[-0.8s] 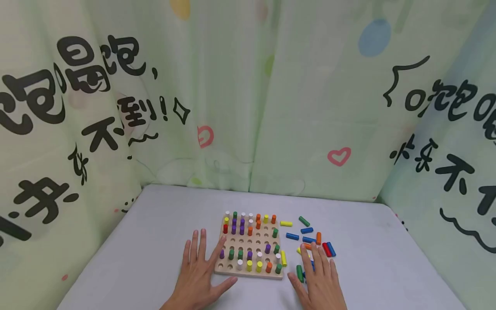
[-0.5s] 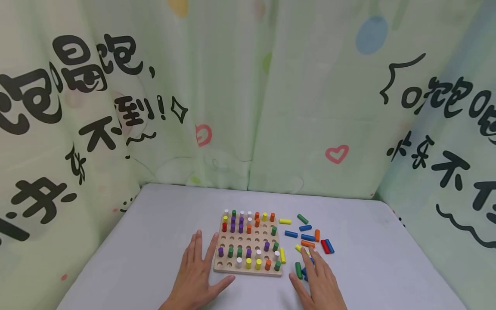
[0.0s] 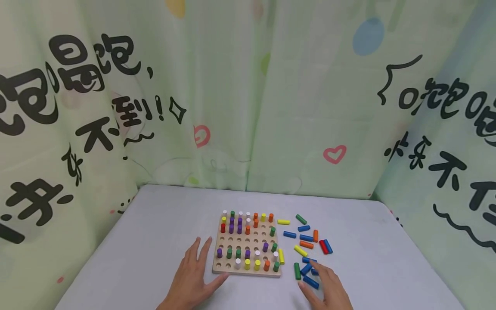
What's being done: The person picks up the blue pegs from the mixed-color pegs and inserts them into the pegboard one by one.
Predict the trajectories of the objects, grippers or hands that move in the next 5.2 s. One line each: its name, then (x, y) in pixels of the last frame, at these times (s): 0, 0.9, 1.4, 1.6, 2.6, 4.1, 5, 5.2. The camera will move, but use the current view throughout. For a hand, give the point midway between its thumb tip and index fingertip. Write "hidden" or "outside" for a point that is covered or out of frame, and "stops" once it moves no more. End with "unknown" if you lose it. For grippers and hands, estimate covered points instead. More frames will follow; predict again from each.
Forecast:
blue wooden peg: (311, 282) (311, 282) (311, 283) (310, 283) (308, 272) (274, 246) (256, 240) (251, 239)
right hand: (306, 270) (309, 281) (309, 281) (309, 281) (308, 269) (278, 244) (261, 238) (257, 238)

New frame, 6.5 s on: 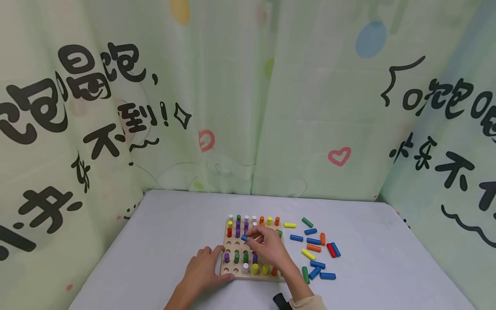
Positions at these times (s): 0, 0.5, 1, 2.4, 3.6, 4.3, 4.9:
blue wooden peg: (245, 239) (240, 239) (237, 237) (228, 239) stops
right hand: (253, 236) (249, 236) (246, 235) (237, 234) (252, 234) (271, 226) (286, 226)

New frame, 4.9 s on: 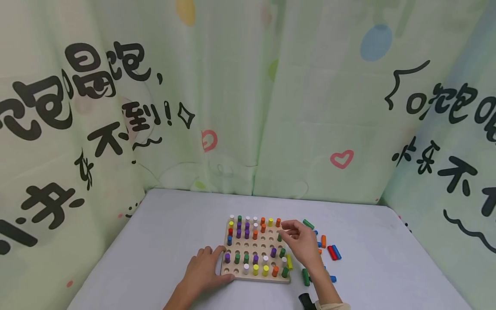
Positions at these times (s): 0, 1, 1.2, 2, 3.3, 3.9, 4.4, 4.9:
blue wooden peg: (297, 239) (297, 239) (297, 239) (296, 240) (295, 235) (288, 230) (278, 226) (263, 227)
right hand: (287, 227) (305, 235) (306, 236) (306, 237) (302, 236) (297, 231) (287, 227) (270, 229)

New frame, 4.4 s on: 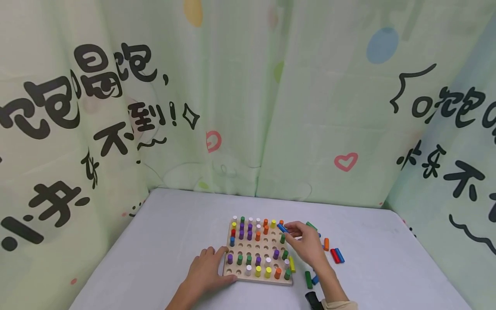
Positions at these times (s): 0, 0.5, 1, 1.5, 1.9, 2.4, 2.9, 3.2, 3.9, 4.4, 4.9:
blue wooden peg: (281, 228) (266, 229) (255, 235) (247, 243) (245, 244) (242, 244) stops
right hand: (290, 229) (274, 231) (263, 236) (258, 242) (255, 239) (251, 238) (249, 238) (249, 238) (257, 243) (267, 241) (279, 240)

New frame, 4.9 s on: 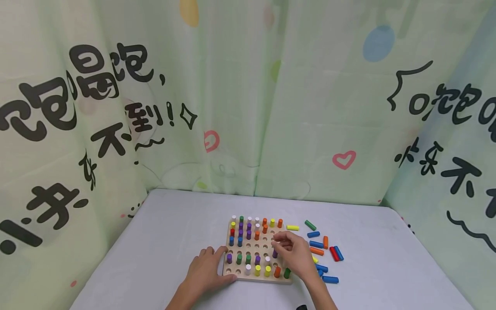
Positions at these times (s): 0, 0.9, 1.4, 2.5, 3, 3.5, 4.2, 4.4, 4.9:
right hand: (279, 239) (300, 236) (310, 239) (327, 241) (327, 240) (325, 241) stops

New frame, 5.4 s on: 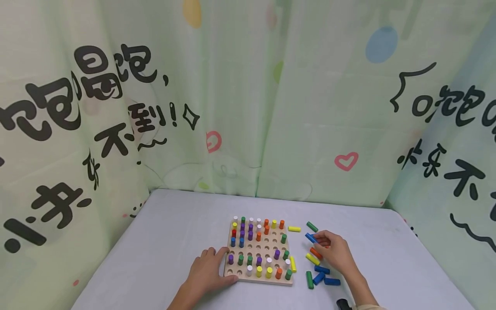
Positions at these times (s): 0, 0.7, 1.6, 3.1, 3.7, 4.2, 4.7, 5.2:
blue wooden peg: (311, 239) (298, 238) (281, 237) (256, 243) (252, 245) stops
right hand: (318, 239) (306, 238) (289, 238) (266, 242) (261, 240) (259, 237) (260, 239) (267, 247)

